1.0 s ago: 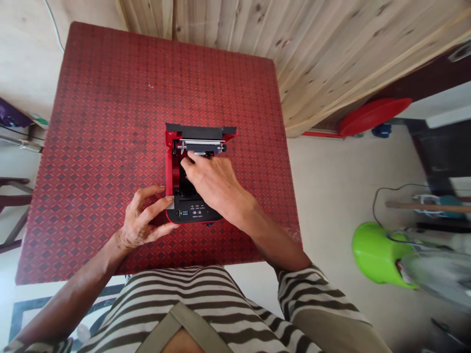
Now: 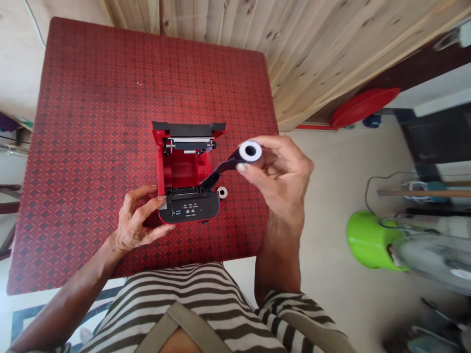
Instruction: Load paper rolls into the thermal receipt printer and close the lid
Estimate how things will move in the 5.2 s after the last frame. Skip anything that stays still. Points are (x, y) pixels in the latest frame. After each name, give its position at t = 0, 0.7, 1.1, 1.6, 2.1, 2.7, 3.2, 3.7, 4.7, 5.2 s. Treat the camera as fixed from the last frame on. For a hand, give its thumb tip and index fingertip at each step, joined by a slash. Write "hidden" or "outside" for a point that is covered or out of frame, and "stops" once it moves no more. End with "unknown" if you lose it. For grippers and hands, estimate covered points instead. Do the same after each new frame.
black paper roll with white ends: (244, 155) (222, 163) stops
black paper roll with white ends: (222, 193) (222, 193) (222, 192) (236, 189) (182, 173) (180, 176) (185, 176) (188, 175) hidden hidden
left hand: (173, 222)/(163, 197) (177, 218)/(165, 189) (173, 216)/(163, 191) (175, 219)/(164, 190) (176, 220)/(163, 190) (175, 221)/(164, 190) (176, 226)/(161, 189) (162, 160)/(152, 94) (181, 228)/(186, 190) (175, 225)/(163, 203)
right hand: (234, 165)/(242, 147) (227, 176)/(229, 157) (219, 199)/(216, 186) (225, 201)/(225, 178) (188, 175)/(184, 179) (185, 169)/(182, 176) (180, 203)/(177, 197) (196, 195)/(186, 196) (198, 212)/(190, 204) (221, 195)/(222, 213)

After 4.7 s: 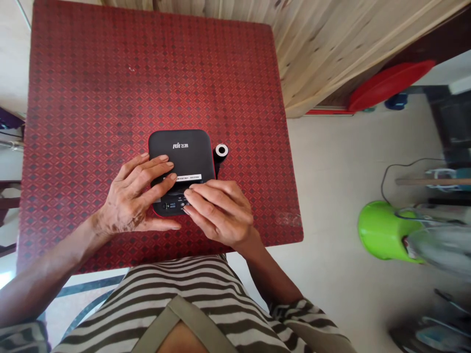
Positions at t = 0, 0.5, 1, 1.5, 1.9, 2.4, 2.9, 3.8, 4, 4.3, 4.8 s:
black paper roll with white ends: (220, 153) (220, 153) (220, 153) (220, 153) (220, 153) (220, 153) (220, 153) (220, 153) (220, 153) (220, 153) (237, 187)
black paper roll with white ends: hidden hidden hidden hidden (178, 167) (178, 167) (176, 172) (221, 190) stops
left hand: (177, 222)/(179, 182) (170, 219)/(156, 197) (170, 216)/(156, 195) (169, 214)/(154, 194) (171, 215)/(155, 193) (170, 214)/(145, 192) (174, 216)/(148, 193) (175, 217)/(149, 188) (174, 215)/(148, 187) (175, 218)/(147, 187) (177, 217)/(150, 186)
right hand: (191, 205)/(182, 197) (218, 187)/(220, 206) (216, 185)/(220, 204) (216, 186)/(219, 204) (213, 187)/(215, 205) (193, 169)/(186, 169) (180, 164)/(176, 170) (224, 197)/(217, 186) (223, 198)/(214, 183) (228, 166)/(229, 149) (224, 190)/(217, 165)

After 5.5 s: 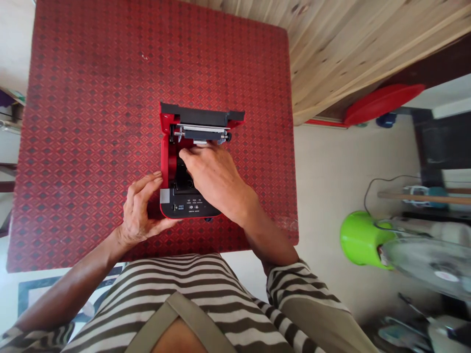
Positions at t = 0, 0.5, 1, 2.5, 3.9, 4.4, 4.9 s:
black and red thermal receipt printer with hinged lid: (194, 164) (196, 165) (198, 166) (195, 174) (194, 161) (193, 165) (194, 166)
right hand: (188, 158)/(180, 162) (190, 200)/(184, 193) (194, 200)/(194, 199) (233, 152)/(227, 156) (233, 152)/(227, 155) (193, 165)/(185, 167) (186, 162)/(180, 163)

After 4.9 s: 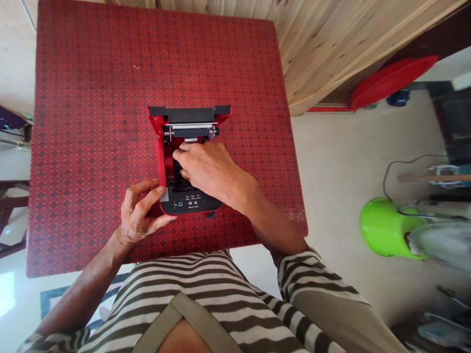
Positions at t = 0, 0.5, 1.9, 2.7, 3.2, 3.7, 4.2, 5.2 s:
black paper roll with white ends: (180, 165) (243, 144) (229, 147) stops
black paper roll with white ends: (224, 185) (224, 185) (193, 168) (183, 165) (186, 165) (187, 165) hidden hidden
right hand: (183, 161)/(178, 164) (234, 155)/(237, 138) (208, 171)/(191, 166) (188, 161)/(179, 164) (192, 190)/(186, 190) (194, 183)/(183, 183) (197, 208)/(189, 204) (237, 183)/(230, 176)

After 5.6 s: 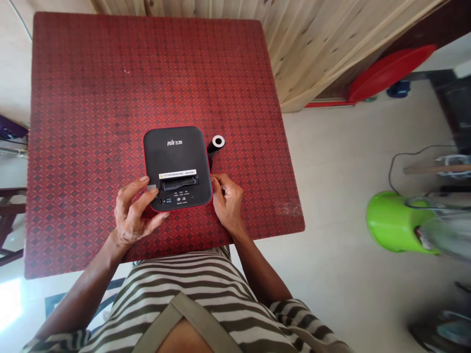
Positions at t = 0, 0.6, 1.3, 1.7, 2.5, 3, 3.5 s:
black and red thermal receipt printer with hinged lid: (177, 169) (179, 171) (180, 166) (180, 162) (180, 162) (176, 158) (175, 159)
black paper roll with white ends: hidden hidden (175, 159) (172, 162) (186, 165) (222, 183) (219, 186)
right hand: (212, 180)/(205, 185) (210, 179)/(203, 185) (218, 172)/(212, 171) (174, 153)/(168, 155) (185, 169)/(177, 162) (221, 191)/(220, 180) (236, 169)/(230, 156)

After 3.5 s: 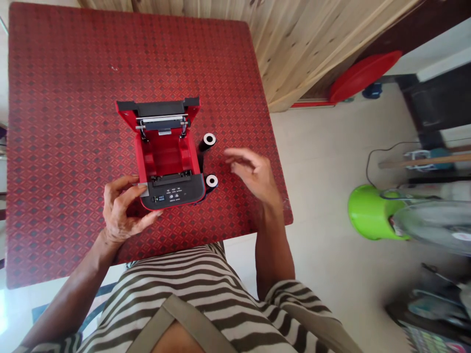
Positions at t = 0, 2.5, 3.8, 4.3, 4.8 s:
black paper roll with white ends: (207, 142) (168, 176) hidden hidden (170, 161)
right hand: (227, 166)/(220, 153) (177, 189)/(174, 189) (214, 147)/(212, 157) stops

